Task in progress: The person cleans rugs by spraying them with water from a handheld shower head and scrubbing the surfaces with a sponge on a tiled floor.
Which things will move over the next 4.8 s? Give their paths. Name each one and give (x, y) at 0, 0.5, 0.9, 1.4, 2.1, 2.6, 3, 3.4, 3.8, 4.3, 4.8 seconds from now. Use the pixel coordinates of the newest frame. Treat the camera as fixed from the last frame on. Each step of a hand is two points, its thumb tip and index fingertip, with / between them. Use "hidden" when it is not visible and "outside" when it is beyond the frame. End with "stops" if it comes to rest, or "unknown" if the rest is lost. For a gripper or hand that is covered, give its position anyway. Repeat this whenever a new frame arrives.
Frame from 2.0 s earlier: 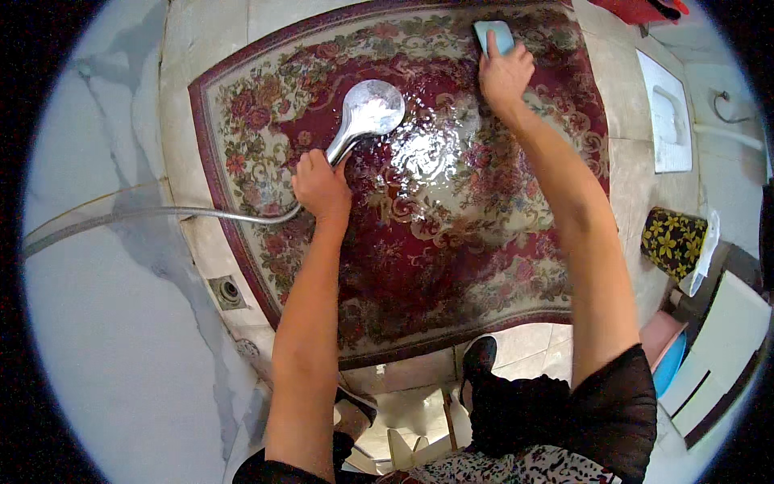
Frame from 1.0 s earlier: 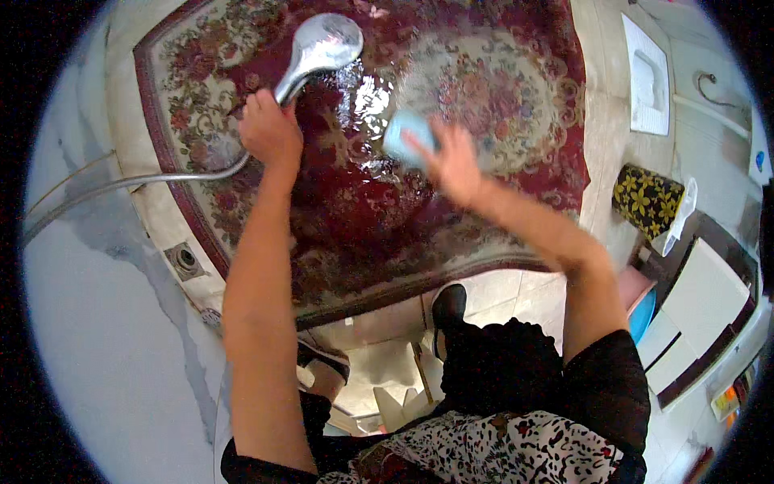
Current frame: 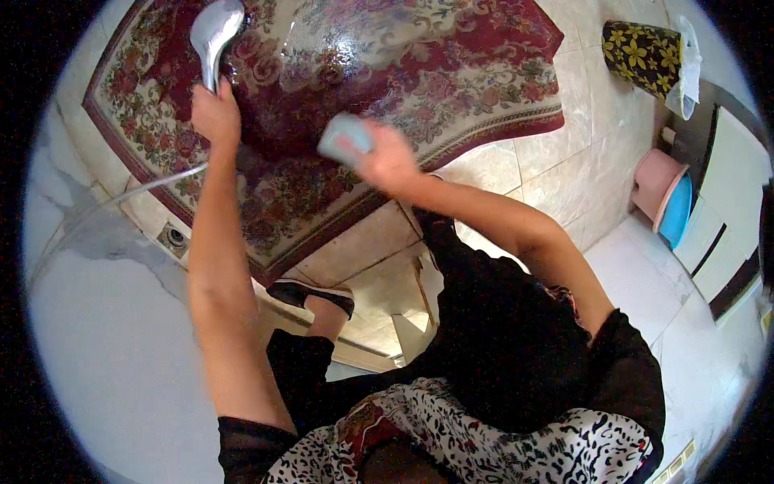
red floral rug: (333, 67) (333, 67) (333, 67) (333, 67) (333, 67) (333, 67) (310, 61) (315, 58) (318, 15) (341, 36) (398, 34)
chrome handheld shower head: (216, 33) (181, 154) (170, 163) (433, 56) (123, 162) (125, 204) (127, 219) stops
light blue scrubbing sponge: (346, 140) (463, 69) (488, 161) (510, 185) stops
left hand: (227, 73)/(210, 91) (198, 192)/(187, 196) (196, 194)/(182, 195) (385, 82)/(362, 66) (163, 179)/(158, 188) (155, 203)/(152, 210) (194, 197)/(184, 215) (191, 185)/(191, 186) (166, 155)/(166, 158) (162, 211)/(159, 207) (192, 182)/(196, 175)
right hand: (359, 143)/(367, 130) (465, 93)/(461, 59) (490, 179)/(505, 143) (479, 156)/(490, 144) (444, 138)/(442, 151) (470, 141)/(468, 155) (470, 138)/(466, 148) (449, 106)/(444, 121) (237, 256)/(280, 133) (334, 273)/(301, 257) (454, 340)/(442, 349)

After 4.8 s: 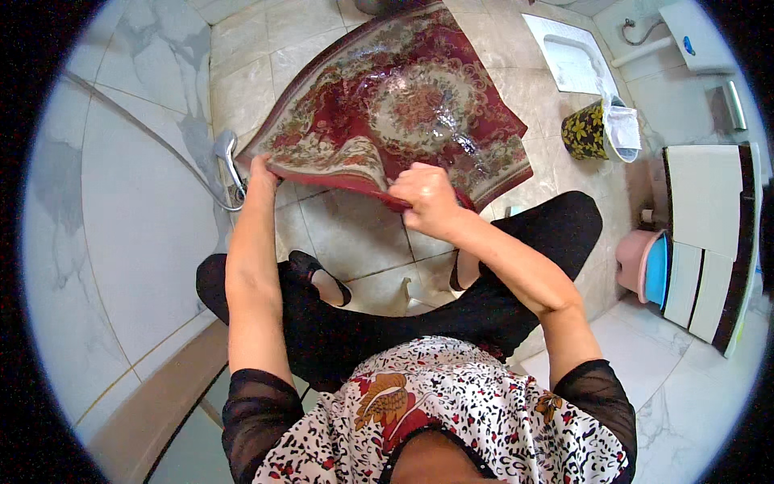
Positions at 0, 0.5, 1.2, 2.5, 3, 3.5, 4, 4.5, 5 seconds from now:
red floral rug: (405, 109) (415, 108) (459, 138) (365, 96) (342, 109) (384, 89) (387, 104) (366, 101) (365, 115)
left hand: (267, 155)/(268, 156) (250, 162)/(252, 149) (380, 226)/(382, 211) (168, 163)/(163, 152) (263, 194)/(260, 194) (409, 154)/(397, 157) (270, 116)/(243, 122) (228, 142)/(220, 154) (239, 207)/(231, 217)
right hand: (406, 206)/(397, 196) (464, 128)/(460, 117) (386, 163)/(378, 148) (335, 111)/(312, 98) (349, 33)/(331, 26) (460, 22)/(463, 20) (458, 84)/(457, 83) (487, 69)/(482, 67) (519, 78)/(512, 74)

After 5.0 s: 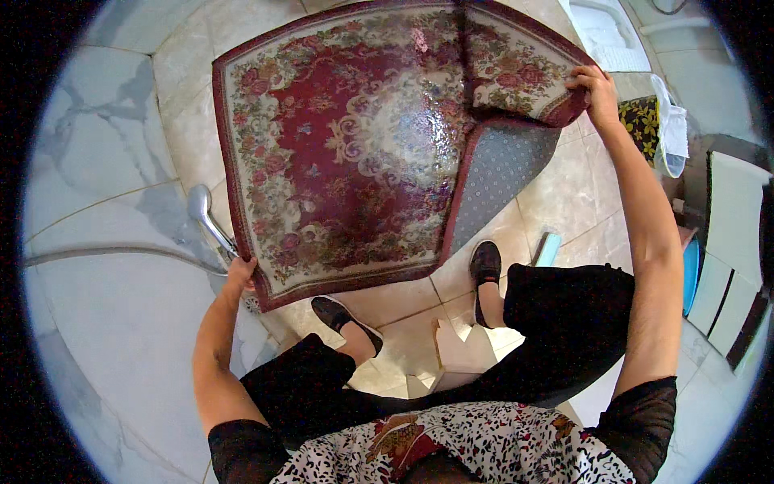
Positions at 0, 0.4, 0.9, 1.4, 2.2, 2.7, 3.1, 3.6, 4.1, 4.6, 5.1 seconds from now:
red floral rug: (393, 139) (381, 135) (395, 143) (379, 135) (398, 128) (409, 127) stops
light blue scrubbing sponge: (548, 250) (548, 250) (548, 250) (548, 250) (548, 250) (548, 250) (557, 242) (540, 231) (393, 106) (367, 130) (346, 130)
left hand: (260, 252)/(254, 262) (240, 213)/(234, 225) (247, 203)/(240, 210) (296, 188)/(281, 166) (480, 180)/(488, 165) (450, 196)/(453, 166) (454, 197)/(457, 167) (450, 198)/(451, 168) (453, 190)/(458, 171) (393, 217)/(409, 208) (217, 216)/(205, 225)
right hand: (587, 91)/(578, 84) (579, 85)/(570, 82) outside (575, 67)/(567, 57) (615, 144)/(615, 131) (586, 218)/(601, 218) (533, 247)/(565, 243) (527, 252)/(545, 223) (391, 122)/(389, 97) (380, 143)/(365, 121) (367, 142)/(350, 119)

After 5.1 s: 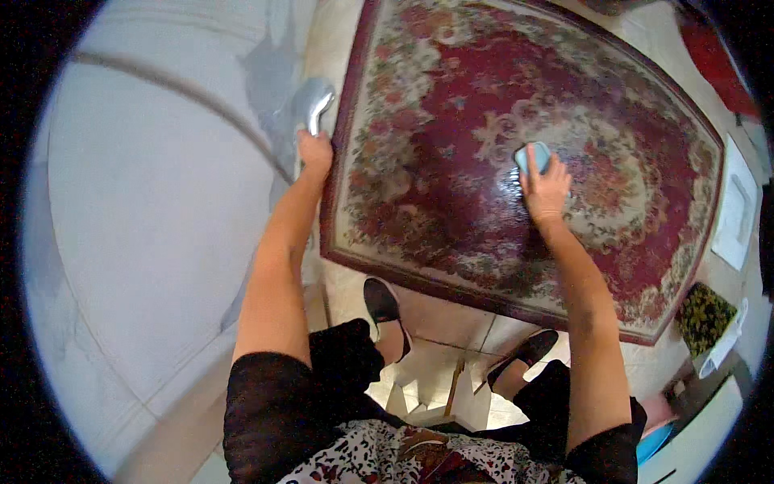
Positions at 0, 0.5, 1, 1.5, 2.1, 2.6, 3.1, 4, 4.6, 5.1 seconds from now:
chrome handheld shower head: (314, 103) (499, 80) (506, 84) (525, 42) (525, 23) (521, 11) (516, 5) (517, 1) (511, 7) (408, 3)
light blue scrubbing sponge: (533, 160) (540, 165) (519, 179) (565, 125) (603, 52) (549, 16) (571, 23) (608, 39) (505, 41) (561, 30)
left hand: (325, 128)/(306, 128) (468, 97)/(459, 85) (469, 101)/(457, 93) (486, 65)/(475, 52) (484, 47)/(466, 47) (488, 43)/(469, 43) (487, 42)/(467, 39) (487, 36)/(469, 38) (480, 41)/(461, 43) (406, 46)/(393, 57)
right hand: (524, 171)/(529, 143) (525, 181)/(532, 151) (507, 197)/(500, 166) (552, 141)/(569, 130) (597, 65)/(609, 63) (542, 35)/(549, 23) (500, 21)/(502, 11) (596, 49)/(603, 39) (495, 54)/(500, 33) (546, 41)/(561, 28)

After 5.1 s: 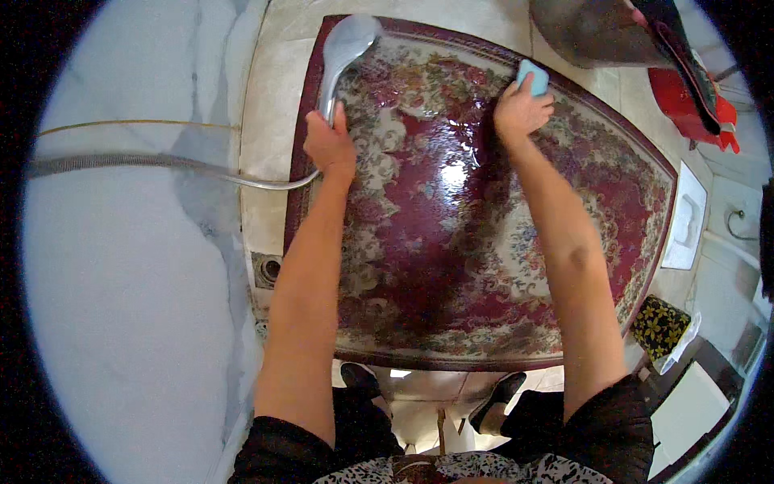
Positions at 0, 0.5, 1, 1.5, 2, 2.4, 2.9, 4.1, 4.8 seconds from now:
chrome handheld shower head: (347, 47) (350, 49) (330, 86) (297, 129) (290, 187) (275, 188) (270, 260) (298, 246) (434, 174)
light blue scrubbing sponge: (532, 79) (486, 101) (433, 131) (319, 231) (464, 147) (433, 150) (314, 289) hidden (512, 221)
left hand: (341, 103)/(324, 116) (343, 107)/(325, 117) (342, 97)/(320, 110) (300, 172)/(287, 182) (306, 241)/(308, 244) (298, 236)/(299, 239) (284, 262)/(280, 257) (308, 275)/(302, 269) (424, 219)/(397, 229)
right hand: (506, 83)/(525, 68) (347, 27)/(359, 13) (455, 155)/(431, 133) (333, 241)/(310, 237) (451, 159)/(461, 138) (434, 173)/(444, 151) (328, 301)/(310, 291) (446, 193)/(467, 182) (507, 237)/(530, 234)

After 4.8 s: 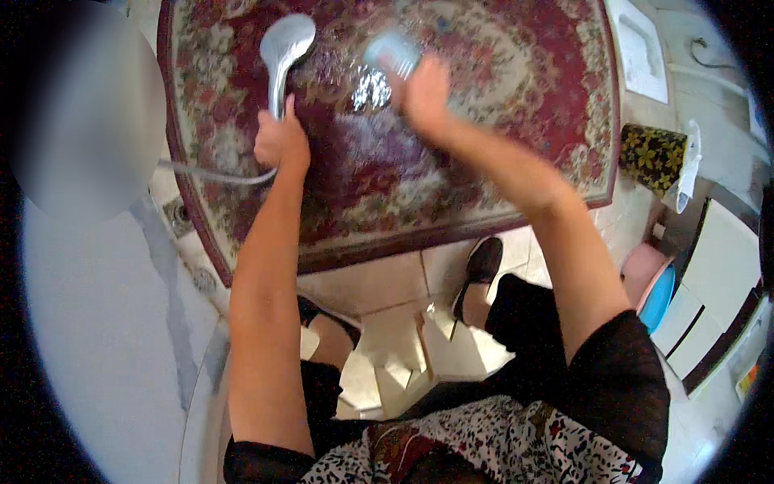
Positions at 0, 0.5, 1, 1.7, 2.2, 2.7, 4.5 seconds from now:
chrome handheld shower head: (285, 47) (303, 42) (335, 46) (387, 19) (415, 96) (408, 114) (388, 59)
light blue scrubbing sponge: (393, 54) outside (557, 46) (526, 37) (381, 221) (380, 249) (569, 235)
left hand: (293, 91)/(275, 114) (304, 90)/(281, 115) (329, 90)/(301, 106) (365, 63)/(337, 66) (389, 125)/(362, 127) (376, 131)/(353, 120) (379, 104)/(355, 110)
right hand: (397, 75)/(421, 61) (449, 8)/outside (537, 49)/(549, 34) (508, 29)/(520, 25) (409, 225)/(388, 223) (410, 246)/(389, 249) (564, 233)/(580, 231)

